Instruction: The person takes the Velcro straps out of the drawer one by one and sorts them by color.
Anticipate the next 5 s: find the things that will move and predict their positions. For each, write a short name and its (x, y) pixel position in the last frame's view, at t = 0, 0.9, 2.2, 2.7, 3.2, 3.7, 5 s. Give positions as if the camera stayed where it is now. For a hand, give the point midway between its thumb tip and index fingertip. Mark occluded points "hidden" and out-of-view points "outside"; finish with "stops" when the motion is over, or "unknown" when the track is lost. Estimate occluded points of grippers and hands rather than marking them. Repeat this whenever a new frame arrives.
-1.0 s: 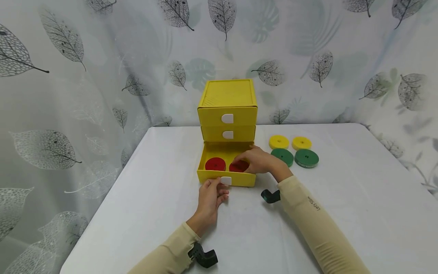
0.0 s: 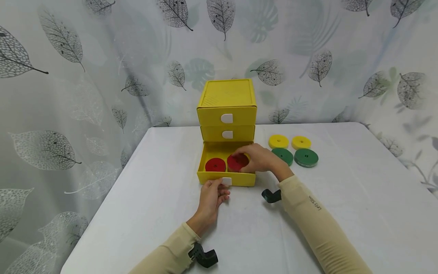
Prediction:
red Velcro strap roll: (237, 162) (240, 158) (250, 157) (258, 158) (264, 161) (268, 163) (280, 173)
right hand: (238, 165) (240, 161) (250, 158) (258, 159) (264, 161) (269, 163) (282, 174)

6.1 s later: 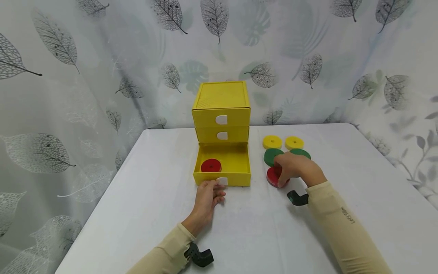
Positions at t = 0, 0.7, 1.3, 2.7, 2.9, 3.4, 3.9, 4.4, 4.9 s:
right hand: (279, 178) (269, 158) (255, 150) (220, 159) (218, 161) (214, 163) stops

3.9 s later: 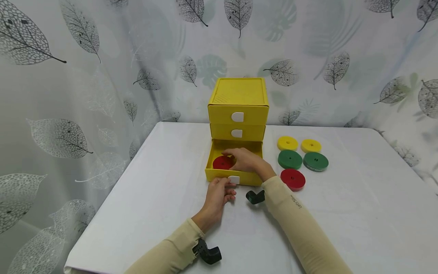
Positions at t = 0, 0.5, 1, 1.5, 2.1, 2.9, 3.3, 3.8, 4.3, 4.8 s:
red Velcro strap roll: (223, 163) (224, 163) (226, 161) (226, 157) (227, 156) (230, 153) (232, 152) (241, 154) (252, 153) (263, 153)
right hand: (227, 163) (228, 163) (228, 162) (229, 159) (230, 156) (232, 153) (235, 153) (243, 155) (254, 154) (265, 154)

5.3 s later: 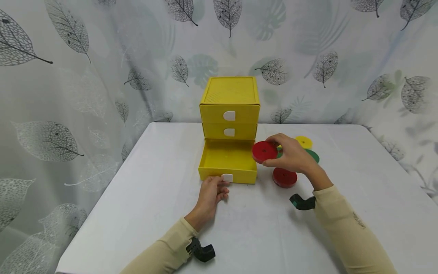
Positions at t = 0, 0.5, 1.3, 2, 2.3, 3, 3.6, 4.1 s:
red Velcro strap roll: (265, 152) (271, 152) (283, 155) (293, 158) (298, 160) (305, 164) (307, 168) (309, 172)
right hand: (267, 153) (274, 152) (286, 155) (296, 158) (301, 161) (306, 164) (310, 168) (312, 172)

